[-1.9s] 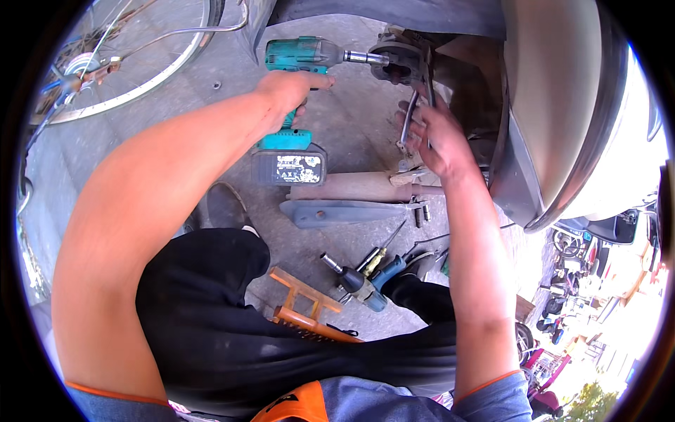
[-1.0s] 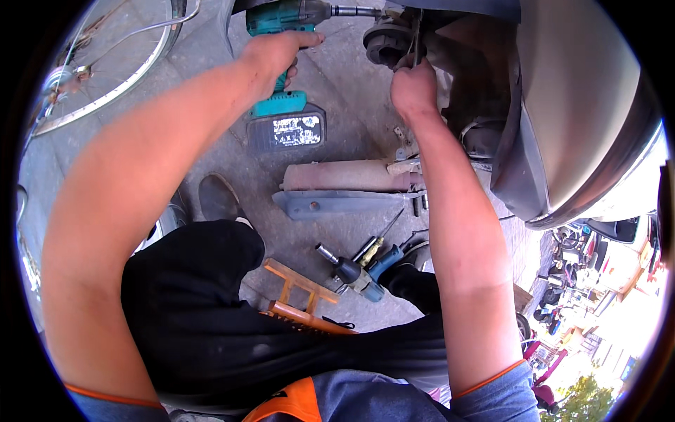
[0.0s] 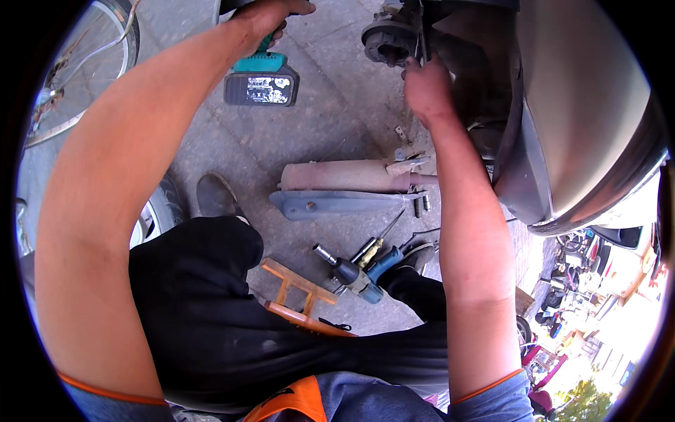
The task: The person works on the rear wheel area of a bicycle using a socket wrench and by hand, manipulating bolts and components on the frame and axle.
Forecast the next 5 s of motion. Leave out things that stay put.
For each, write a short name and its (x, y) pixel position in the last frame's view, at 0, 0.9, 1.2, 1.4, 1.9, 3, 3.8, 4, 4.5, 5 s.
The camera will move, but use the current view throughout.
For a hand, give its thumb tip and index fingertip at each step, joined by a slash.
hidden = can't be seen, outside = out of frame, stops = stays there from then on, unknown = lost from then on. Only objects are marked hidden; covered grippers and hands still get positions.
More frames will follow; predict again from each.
teal cordless impact wrench: (262, 53) (283, 54) (281, 51) (281, 49) (277, 47) (282, 54) (274, 56) (258, 64) (217, 125) (230, 134)
metal pliers: (421, 40) (421, 41) (417, 48) (420, 47) (420, 46) (421, 45) (411, 47) (412, 52) (368, 288) (355, 289)
left hand: (316, 11)/(293, 18) (330, 18)/(311, 24) (329, 16)/(309, 21) (332, 16)/(310, 13) (321, 11)/(303, 12) (324, 17)/(310, 26) (324, 18)/(301, 28) (302, 26)/(279, 39) (256, 113)/(244, 115) (252, 136)/(237, 137)
right hand: (408, 59)/(417, 55) (409, 66)/(412, 53) (408, 73)/(407, 51) (413, 74)/(406, 54) (411, 75)/(406, 73) (409, 70)/(407, 71) (408, 78)/(396, 66) (405, 73)/(396, 50) (395, 303)/(379, 290) (384, 307)/(377, 298)

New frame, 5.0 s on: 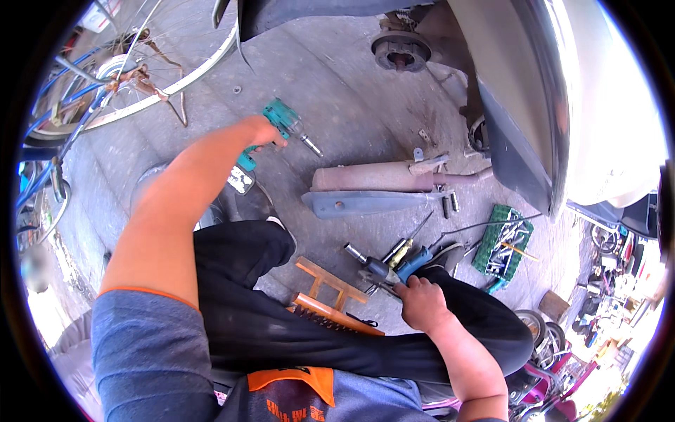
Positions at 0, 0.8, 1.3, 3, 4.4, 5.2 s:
teal cordless impact wrench: (264, 142) (305, 137) hidden (287, 133) stops
metal pliers: (382, 284) (374, 283) (381, 269) (333, 254) stops
yellow-handled screwdriver: (406, 246) (406, 246) (406, 246) (401, 245) (432, 213) (432, 213)
left hand: (284, 144)/(271, 145) (301, 132)/(296, 126) (366, 268)/(361, 225) (336, 214)/(313, 195) (368, 192)/(336, 180) (305, 217)/(273, 200)
right hand: (409, 302)/(403, 292) (400, 297)/(393, 287) (401, 282)/(394, 273) (369, 279)/(379, 258) (491, 249)/(496, 234) (463, 333)/(465, 329)

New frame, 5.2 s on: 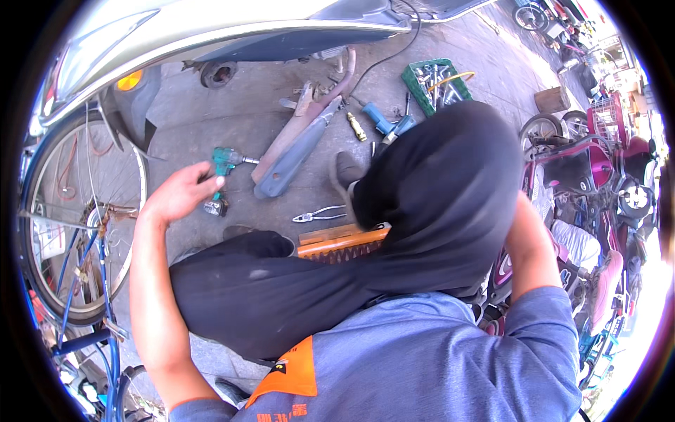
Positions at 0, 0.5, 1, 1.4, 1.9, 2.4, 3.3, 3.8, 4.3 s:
chrome socket extension bar: (372, 151) (372, 151) (393, 129) (419, 114) (397, 119) (397, 115) (393, 96) (398, 110) (412, 89)
left hand: (221, 181)/(206, 190) (181, 226)/(180, 239) (191, 219)/(187, 232) (192, 214)/(190, 224) (198, 214)/(195, 224) (200, 219)/(198, 227) (342, 145)/(340, 153) (347, 165)/(346, 170) (343, 157)/(343, 160)
right hand: (468, 173)/(470, 170) (373, 191)/(381, 187) (387, 198)/(393, 200) (406, 194)/(408, 201) (387, 184)/(393, 185) (377, 176)/(382, 181) (378, 172)/(379, 173) (387, 187)/(389, 190) (405, 185)/(405, 189)

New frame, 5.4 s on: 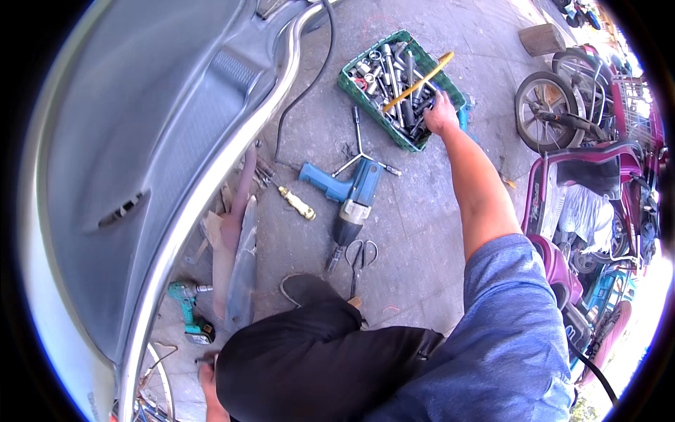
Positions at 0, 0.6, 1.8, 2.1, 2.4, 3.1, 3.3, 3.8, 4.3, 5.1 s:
chrome socket extension bar: hidden hidden outside outside outside outside outside outside outside (176, 382)
L-shaped socket wrench handle: (425, 81) (413, 83) outside outside outside outside outside outside outside (191, 392)
scooter wheel with silver rim: (225, 382) (225, 382) (225, 382) (225, 382) (225, 382) (225, 382) (225, 382) (225, 382) (225, 382) (249, 394)
left hand: (219, 357)/(225, 355) (228, 381)/(235, 379) outside outside outside outside outside outside outside (242, 376)/(233, 372)
right hand: (428, 108)/(440, 90) (420, 107)/(427, 102) outside outside outside outside outside outside outside (188, 388)/(202, 387)

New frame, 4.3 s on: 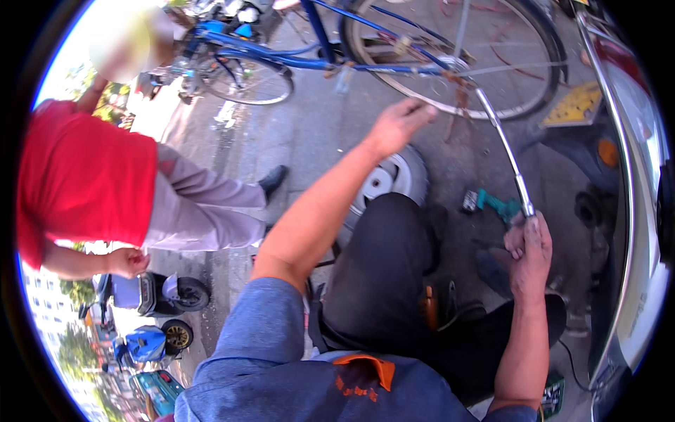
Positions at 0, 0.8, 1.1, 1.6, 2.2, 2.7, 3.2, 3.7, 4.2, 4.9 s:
chrome socket extension bar: (504, 148) (501, 194) (490, 190) (475, 195) (435, 127) (436, 121) (439, 119) (433, 115) (435, 120) (438, 119)
L-shaped socket wrench handle: (530, 215) (517, 241) (506, 237) (485, 245) (438, 166) (434, 162) (434, 159) (426, 152) (427, 156) (434, 159)
scooter wheel with silver rim: (381, 185) (355, 180) (343, 171) (338, 178) stops
left hand: (433, 109)/(430, 115) (395, 200)/(401, 190) (377, 166)/(370, 167) (414, 112)/(411, 121) (412, 74)/(432, 77) (434, 85)/(440, 86) (432, 83)/(442, 83) stops
right hand: (533, 217)/(517, 222) (518, 235)/(508, 247) (500, 231)/(495, 240) (478, 239)/(477, 244) (427, 159)/(434, 163) (427, 154)/(431, 157) (428, 149)/(430, 154) (424, 143)/(422, 147) (422, 148)/(424, 149) (426, 152)/(435, 152)

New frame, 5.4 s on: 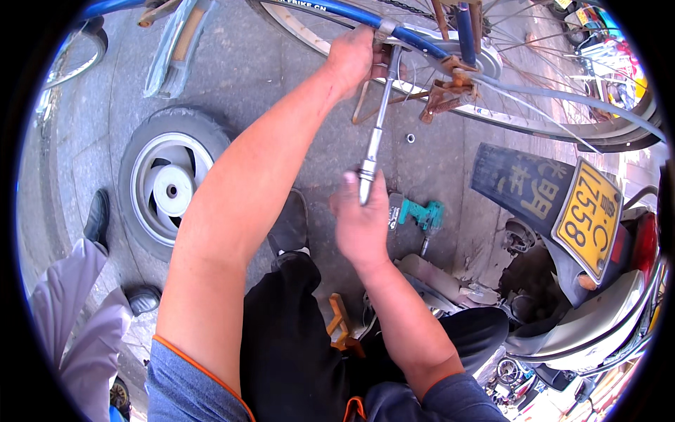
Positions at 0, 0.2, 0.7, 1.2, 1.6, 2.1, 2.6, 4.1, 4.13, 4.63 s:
chrome socket extension bar: (380, 114) (382, 116) (383, 117) (389, 115) (378, 114) (370, 116) (312, 159) (309, 152) stops
L-shaped socket wrench handle: (364, 194) (371, 193) (343, 209) (348, 206) (361, 188) (346, 191) (354, 217) (343, 205) stops
right hand: (343, 173)/(349, 180) (357, 181)/(378, 177) (358, 174)/(353, 183) (367, 176)/(365, 188) (352, 178)/(369, 173) (325, 177)/(344, 175) (306, 202)/(320, 195) (415, 82)/(412, 83) (412, 84)/(413, 86) (395, 92)/(414, 80)

